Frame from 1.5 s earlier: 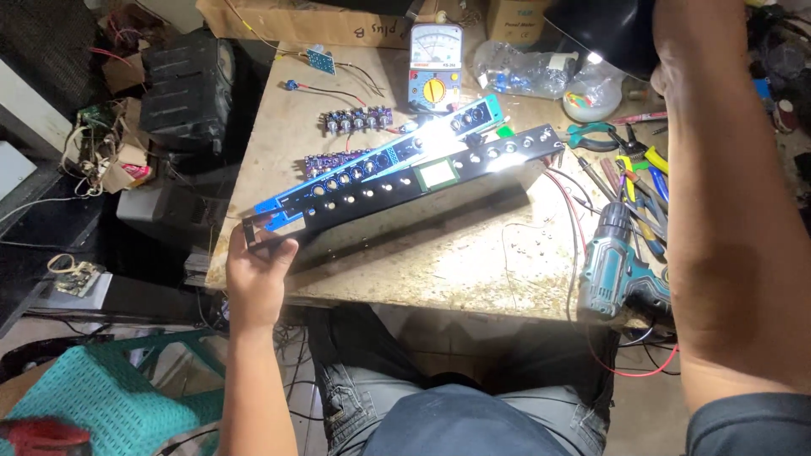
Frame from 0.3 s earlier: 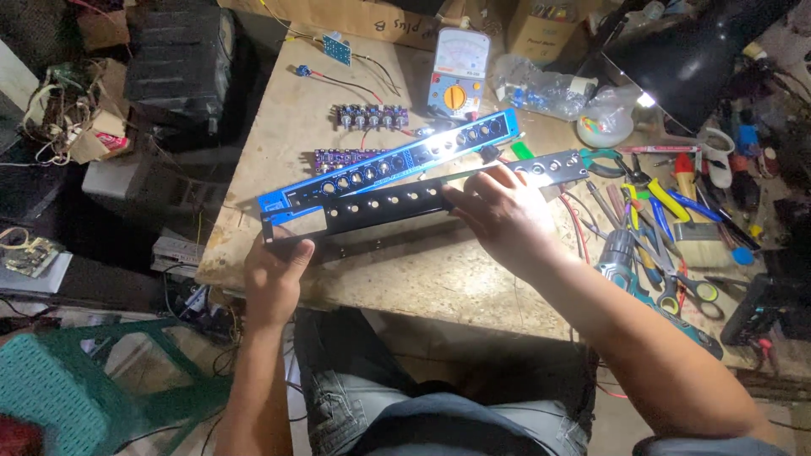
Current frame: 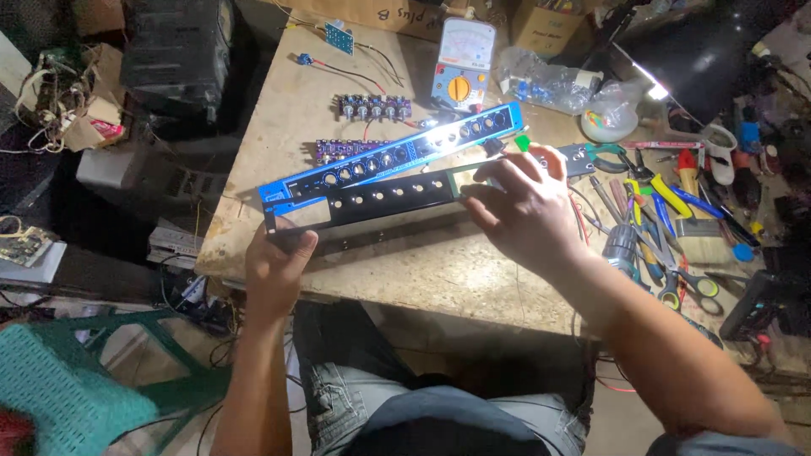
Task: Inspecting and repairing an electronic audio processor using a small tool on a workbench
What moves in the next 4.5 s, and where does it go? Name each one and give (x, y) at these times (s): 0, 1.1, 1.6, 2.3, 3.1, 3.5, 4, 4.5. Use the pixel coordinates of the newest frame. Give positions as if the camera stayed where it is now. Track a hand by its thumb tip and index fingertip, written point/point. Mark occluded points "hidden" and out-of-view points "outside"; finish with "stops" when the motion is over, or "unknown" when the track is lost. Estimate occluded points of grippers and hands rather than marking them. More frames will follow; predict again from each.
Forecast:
left hand: (314, 232)/(299, 239) (305, 229)/(296, 231) (319, 231)/(270, 220) (433, 208)/(429, 178) stops
right hand: (464, 200)/(472, 199) (466, 190)/(472, 188) (467, 193)/(471, 190) (470, 204)/(477, 199) (456, 189)/(457, 187) (461, 191)/(461, 190) (461, 193)/(463, 191) (466, 187)/(470, 185)

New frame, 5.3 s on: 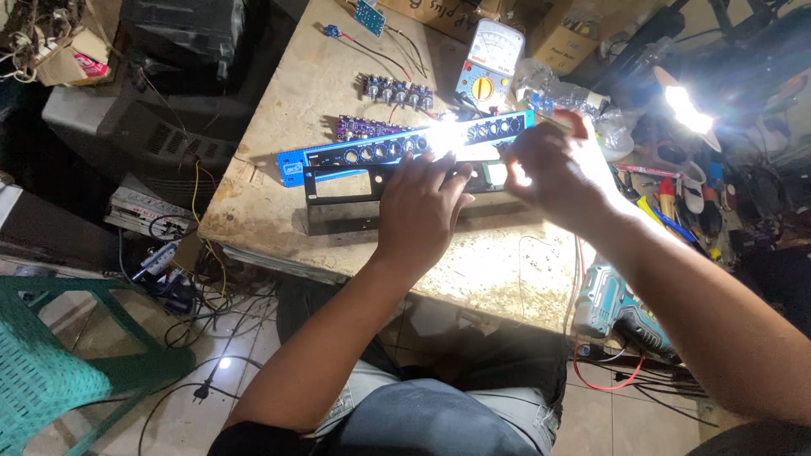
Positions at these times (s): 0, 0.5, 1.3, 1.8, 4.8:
left hand: (468, 193)/(465, 171) (496, 197)/(496, 169) (498, 254)/(493, 240) (478, 250)/(469, 232) unknown
right hand: (513, 174)/(520, 178) (523, 322)/(524, 309) (645, 284)/(659, 267) (648, 289)/(665, 271) (681, 257)/(684, 244)

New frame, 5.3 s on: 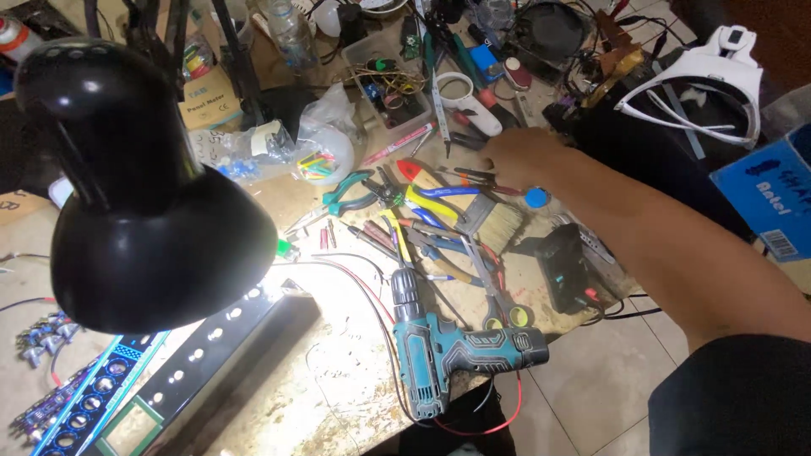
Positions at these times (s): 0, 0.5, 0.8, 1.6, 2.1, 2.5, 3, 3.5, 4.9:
black metal chassis panel: (142, 424) (142, 424) (142, 424) outside outside outside outside outside outside
thin metal tweezers: (488, 152) (505, 162) (461, 256) outside outside outside outside outside outside
right hand: (492, 173)/(489, 165) (513, 156)/(505, 141) (486, 215)/(481, 201) outside (174, 444)/outside outside (213, 452)/(218, 451) outside (175, 455)/outside

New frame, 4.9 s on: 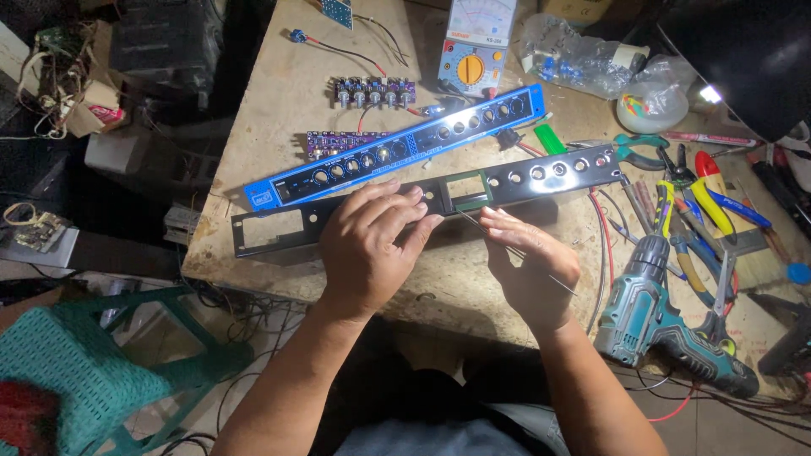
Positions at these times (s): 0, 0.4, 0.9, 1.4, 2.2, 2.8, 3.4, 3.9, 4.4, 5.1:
thin metal tweezers: (520, 253) (518, 250) (520, 247) (518, 247) (521, 247) (520, 248) (521, 244) (519, 247) (521, 246) (537, 238)
right hand: (484, 232)/(483, 236) (485, 230)/(484, 235) (485, 232)/(486, 230) (485, 234)/(487, 230) (485, 233)/(487, 229) (482, 234)/(486, 229) (484, 231)/(486, 227) (483, 233)/(486, 228) (482, 233)/(487, 226) (503, 226)/(505, 214)

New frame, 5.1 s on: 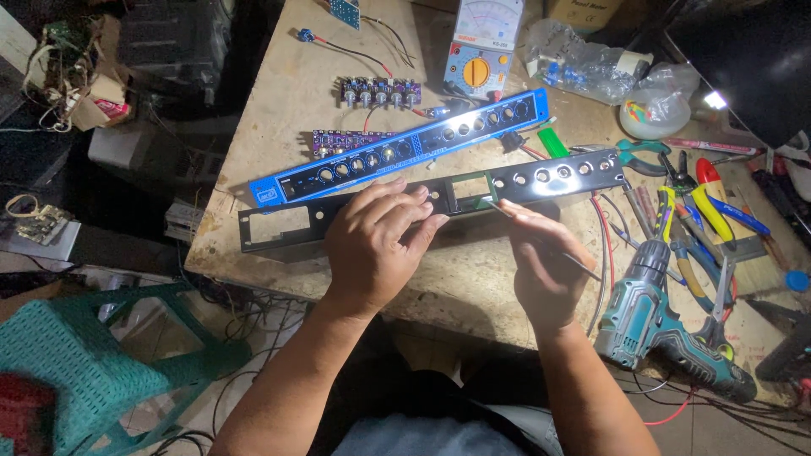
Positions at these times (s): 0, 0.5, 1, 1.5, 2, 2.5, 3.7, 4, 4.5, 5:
thin metal tweezers: (541, 238) (574, 276) (583, 230) (572, 226) (575, 219) (572, 226) (571, 226) (572, 226) (570, 223) (587, 210)
left hand: (442, 216)/(429, 212) (493, 277)/(488, 238) (450, 217)/(424, 170) (447, 219)/(423, 180) stops
right hand: (508, 226)/(510, 214) (525, 280)/(531, 265) (533, 222)/(532, 216) (533, 220)/(529, 214) (538, 213)/(532, 202) (528, 219)/(527, 214) (529, 220)/(526, 213) (529, 222)/(526, 213) (532, 217)/(527, 211) (550, 206)/(547, 195)

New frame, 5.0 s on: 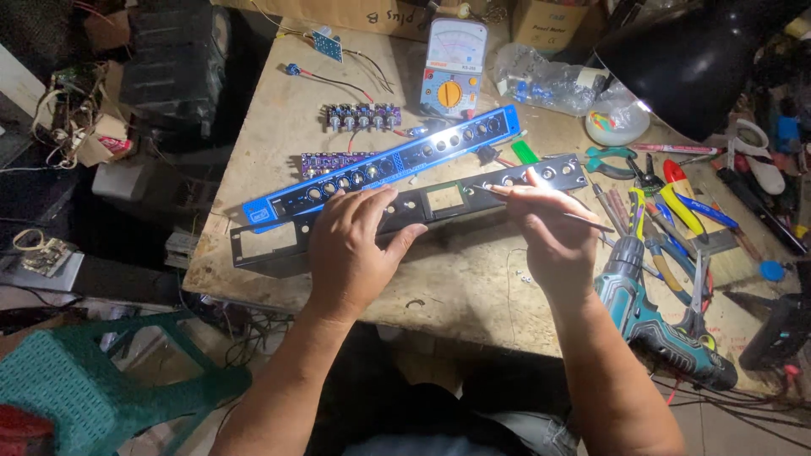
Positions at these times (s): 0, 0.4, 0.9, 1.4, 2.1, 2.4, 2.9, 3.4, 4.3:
thin metal tweezers: (545, 209) (543, 232) (553, 209) (522, 218) (488, 218) stops
left hand: (420, 229)/(394, 190) (448, 225)/(435, 195) (452, 160)/(442, 166) (424, 262)/(432, 251) (405, 232)/(389, 192) stops
right hand: (513, 207)/(508, 198) (501, 219)/(502, 213) (511, 204)/(518, 186) (483, 218)/(482, 196) (451, 214)/(450, 202) (451, 215)/(449, 203) (456, 208)/(453, 198) (451, 212)/(451, 204) (451, 212)/(448, 206)

